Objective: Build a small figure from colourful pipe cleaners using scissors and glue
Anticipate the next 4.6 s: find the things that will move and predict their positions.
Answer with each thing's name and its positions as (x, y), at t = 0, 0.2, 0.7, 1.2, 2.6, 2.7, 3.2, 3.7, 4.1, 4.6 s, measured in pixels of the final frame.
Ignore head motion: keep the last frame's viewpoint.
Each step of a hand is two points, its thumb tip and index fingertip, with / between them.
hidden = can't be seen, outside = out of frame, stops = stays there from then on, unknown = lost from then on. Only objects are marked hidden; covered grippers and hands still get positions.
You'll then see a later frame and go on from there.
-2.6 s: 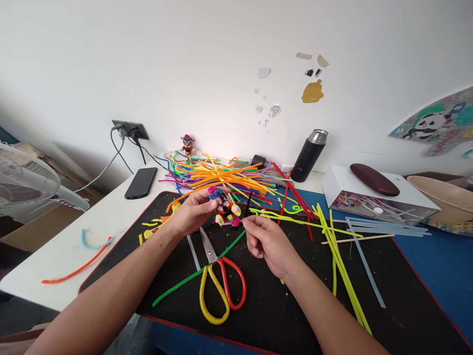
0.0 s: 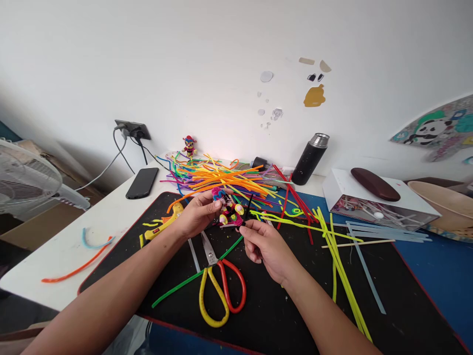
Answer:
left hand: (222, 203)/(230, 193) (219, 199)/(227, 190) (222, 200)/(230, 193) (221, 200)/(230, 193) (236, 211)/(240, 204) (235, 211)/(240, 203) (228, 203)/(234, 196) stops
right hand: (239, 225)/(243, 232) (241, 223)/(240, 232) (241, 223)/(243, 232) (240, 226)/(242, 234) (237, 228)/(250, 240) (237, 229)/(250, 241) (237, 228)/(238, 229) (242, 221)/(241, 230) (239, 223)/(241, 235) (239, 225)/(242, 235)

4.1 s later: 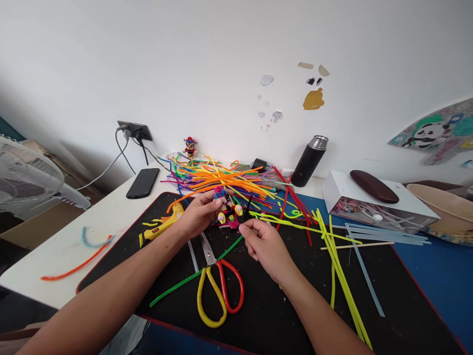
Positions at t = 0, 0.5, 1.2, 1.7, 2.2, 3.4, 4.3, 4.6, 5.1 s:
left hand: (223, 201)/(230, 193) (224, 202)/(231, 195) (222, 199)/(226, 191) (225, 202)/(230, 193) (221, 199)/(227, 191) (220, 202)/(228, 193) (224, 204)/(231, 198) (226, 207)/(232, 199) (229, 209)/(234, 205)
right hand: (238, 223)/(240, 235) (237, 225)/(240, 236) (236, 226)/(238, 235) (233, 230)/(238, 238) (234, 228)/(236, 238) (239, 222)/(242, 237) (243, 217)/(244, 232) (243, 218)/(250, 234) (245, 215)/(249, 231)

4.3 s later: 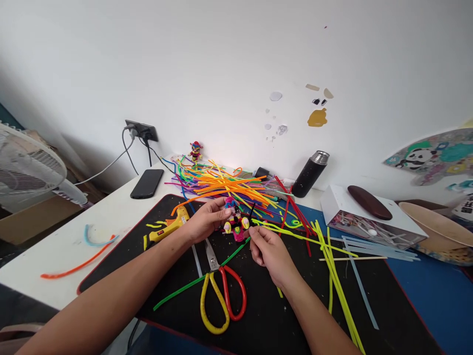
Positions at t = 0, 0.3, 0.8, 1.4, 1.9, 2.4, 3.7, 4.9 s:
left hand: (233, 212)/(238, 205) (234, 214)/(239, 207) (237, 216)/(241, 212) (240, 220)/(245, 215) (240, 220)/(245, 216) (238, 216)/(241, 212) (233, 207)/(235, 203) (236, 210)/(238, 207)

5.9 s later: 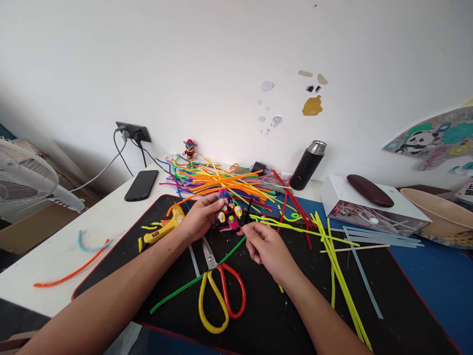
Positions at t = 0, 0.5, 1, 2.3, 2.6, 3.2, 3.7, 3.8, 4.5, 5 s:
multicoloured pipe cleaner figure with black staff: (229, 212) (227, 209) (226, 207) (233, 216) (230, 212) (229, 213) (227, 214) (227, 217) (227, 225) (225, 226)
left hand: (227, 202)/(228, 199) (224, 198)/(225, 197) (224, 198)/(224, 198) (231, 206)/(232, 207) (229, 202)/(228, 202) (229, 204)/(229, 201) (229, 203)/(227, 201) (229, 206)/(226, 204) (232, 217)/(230, 211) (230, 216)/(230, 209)
right hand: (243, 224)/(239, 237) (242, 225)/(238, 236) (238, 230)/(238, 239) (236, 231)/(238, 240) (237, 232)/(238, 240) (244, 225)/(243, 236) (247, 222)/(245, 233) (247, 222)/(245, 233) (242, 226)/(241, 237) (240, 229)/(240, 240)

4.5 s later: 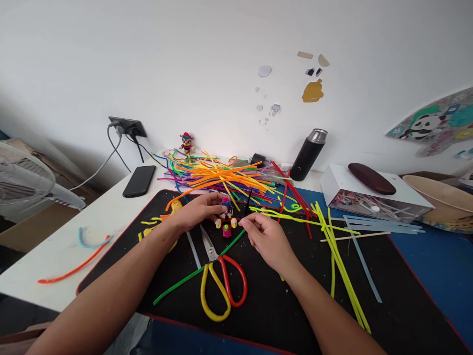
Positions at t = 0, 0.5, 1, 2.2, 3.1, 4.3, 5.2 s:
short neon yellow pipe cleaner: (282, 277) (282, 277) (282, 277) (282, 277) (282, 277) (264, 249) (288, 225)
left hand: (231, 209)/(229, 204) (229, 208)/(229, 201) (227, 208)/(228, 201) (217, 187)/(211, 203) (202, 177)/(199, 196) (211, 187)/(199, 203) (213, 189)/(201, 204)
right hand: (241, 218)/(241, 229) (239, 221)/(240, 232) (239, 221)/(240, 232) (249, 212)/(247, 222) (255, 207)/(256, 216) (270, 251)/(272, 256) (282, 227)/(283, 231)

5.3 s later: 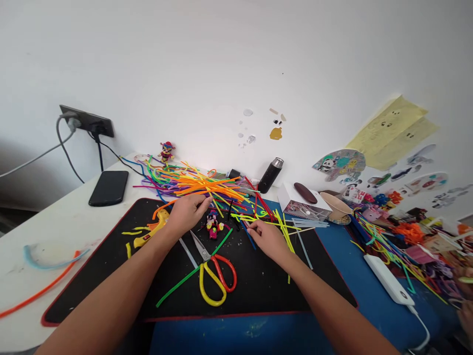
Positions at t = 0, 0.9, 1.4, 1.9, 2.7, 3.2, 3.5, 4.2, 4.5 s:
short neon yellow pipe cleaner: (259, 225) (264, 229) stops
left hand: (212, 199)/(199, 211) (214, 200)/(200, 212) (214, 201)/(202, 213) (213, 202)/(200, 214) (209, 209)/(207, 214) stops
right hand: (250, 230)/(250, 232) (241, 222)/(241, 224) (236, 218)/(237, 221) (234, 221)/(233, 224) (232, 211)/(229, 217) (238, 211)/(234, 215) (240, 210)/(236, 214) (261, 199)/(258, 204) (255, 204)/(253, 209)

